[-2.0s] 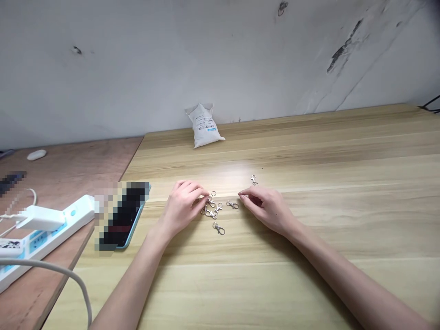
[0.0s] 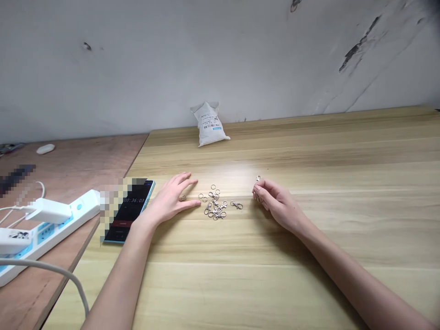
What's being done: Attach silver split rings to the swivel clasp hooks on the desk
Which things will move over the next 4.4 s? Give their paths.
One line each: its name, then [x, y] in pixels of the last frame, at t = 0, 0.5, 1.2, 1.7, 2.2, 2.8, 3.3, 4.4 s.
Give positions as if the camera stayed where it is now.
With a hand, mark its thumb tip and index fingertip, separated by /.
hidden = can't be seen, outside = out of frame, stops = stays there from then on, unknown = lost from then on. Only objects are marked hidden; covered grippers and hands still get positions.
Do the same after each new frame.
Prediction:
silver swivel clasp: [255, 194] [244, 207] [242, 202] [242, 201] [247, 202] [233, 208] [239, 195] [238, 203]
left hand: [200, 202]/[198, 182] [199, 201]/[192, 174] [214, 201]/[218, 196] [213, 194]/[214, 200] [215, 197]/[216, 200] [227, 209]/[229, 210] [205, 188]/[208, 188] [216, 210]/[217, 201]
right hand: [256, 186]/[257, 197] [248, 202]/[244, 208] [245, 199]/[245, 209] [243, 202]/[244, 208] [250, 192]/[250, 198] [235, 211]/[230, 215] [243, 198]/[242, 204] [244, 203]/[244, 206]

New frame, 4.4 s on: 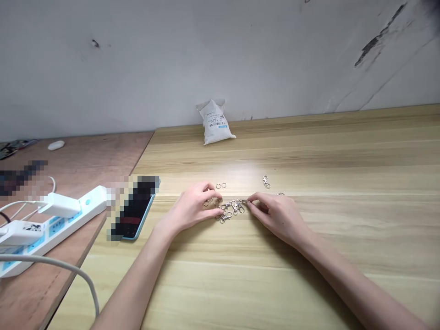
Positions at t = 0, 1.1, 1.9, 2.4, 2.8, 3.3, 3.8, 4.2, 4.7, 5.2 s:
left hand: [221, 209]/[222, 200] [202, 189]/[204, 190] [230, 204]/[234, 186] [235, 213]/[238, 193] [247, 226]/[250, 195] [245, 204]/[250, 205] [238, 203]/[241, 205] [239, 203]/[241, 205] [237, 205]/[240, 205] [230, 201]/[233, 204]
right hand: [250, 203]/[250, 205] [247, 209]/[243, 209] [258, 198]/[246, 195] [261, 194]/[252, 192] [265, 193]/[249, 190] [247, 199]/[237, 185] [243, 207]/[233, 192] [245, 205]/[233, 203] [244, 204]/[239, 209] [246, 206]/[236, 197]

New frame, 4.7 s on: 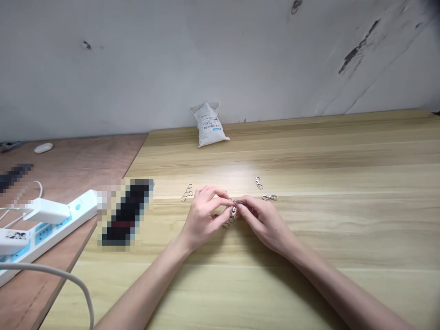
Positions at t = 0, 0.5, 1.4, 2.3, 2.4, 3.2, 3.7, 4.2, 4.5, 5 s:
silver swivel clasp: [269, 198] [269, 198] hidden hidden hidden [273, 203] [264, 200] [239, 203] [236, 203] [234, 204]
silver swivel clasp: [235, 204] [231, 202] [235, 206] [242, 205] [246, 203] [249, 201] [249, 201] hidden hidden hidden
left hand: [231, 206]/[234, 206] [224, 202]/[227, 205] [227, 207]/[229, 211] [196, 189]/[196, 192] [195, 190]/[196, 193] [199, 190]/[202, 190] [209, 195]/[212, 197] [236, 211]/[237, 207] [231, 206]/[232, 207] [231, 205]/[235, 207]
right hand: [238, 205]/[233, 210] [240, 207]/[230, 198] [244, 206]/[242, 209] [246, 203]/[242, 204] [248, 204]/[246, 205] [278, 207]/[278, 208] [272, 208]/[269, 209] [245, 200]/[247, 200] [239, 203]/[239, 199] [240, 207]/[232, 203]

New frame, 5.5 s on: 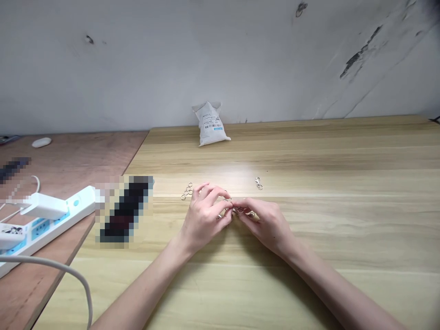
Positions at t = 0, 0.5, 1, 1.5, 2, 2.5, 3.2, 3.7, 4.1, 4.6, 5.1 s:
silver swivel clasp: [258, 183] [258, 183] [258, 183] [258, 183] [257, 185] [262, 194] [261, 202] [260, 206] [238, 204] stops
left hand: [230, 206]/[232, 209] [229, 205]/[232, 209] [228, 208]/[231, 212] [221, 207]/[221, 211] [219, 205]/[220, 209] [207, 203]/[212, 204] [206, 194]/[211, 198] [206, 194]/[212, 196] [234, 210]/[237, 205] [231, 208]/[235, 202] [229, 205]/[234, 206]
right hand: [240, 210]/[231, 207] [236, 211]/[235, 214] [246, 207]/[243, 209] [245, 205]/[243, 204] [258, 186]/[257, 190] [270, 197]/[261, 194] [270, 206]/[263, 205] [267, 207]/[266, 211] [242, 202]/[246, 204] [238, 206]/[239, 207] [241, 201]/[242, 203]

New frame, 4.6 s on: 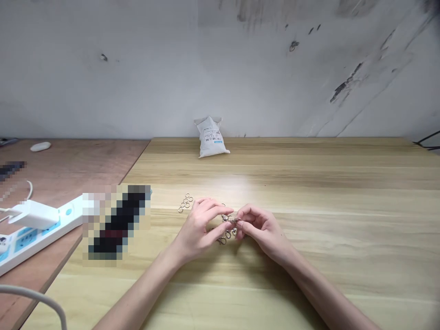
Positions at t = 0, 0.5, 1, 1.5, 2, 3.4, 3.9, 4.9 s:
left hand: [229, 223]/[234, 217] [228, 219]/[233, 221] [229, 220]/[231, 223] [228, 222]/[233, 225] [222, 220]/[224, 223] [226, 218]/[228, 223] stops
right hand: [237, 221]/[238, 221] [240, 216]/[241, 218] [234, 223]/[229, 223] [236, 226]/[231, 226] [235, 229]/[225, 229] [238, 227]/[233, 233] [239, 225]/[240, 232] [238, 221]/[231, 222]

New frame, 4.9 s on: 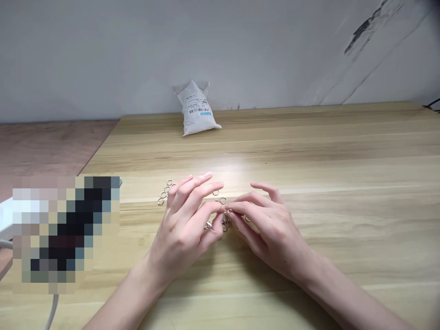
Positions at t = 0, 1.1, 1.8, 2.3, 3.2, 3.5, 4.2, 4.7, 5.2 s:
silver split ring: hidden hidden [222, 209] [216, 208] [196, 207] [196, 207] [198, 204] hidden hidden
left hand: [218, 210]/[223, 214] [217, 205]/[220, 210] [215, 207]/[223, 212] [212, 208]/[213, 210] [150, 183]/[127, 167] [187, 195]/[186, 185] [197, 205]/[195, 208] [214, 212]/[216, 215] [216, 213]/[220, 216]
right hand: [235, 212]/[225, 213] [230, 217]/[226, 222] [232, 212]/[224, 216] [232, 214]/[223, 217] [231, 215]/[222, 221] [235, 209]/[220, 207] [234, 209]/[219, 206] [231, 213]/[219, 214] [230, 215]/[222, 218]

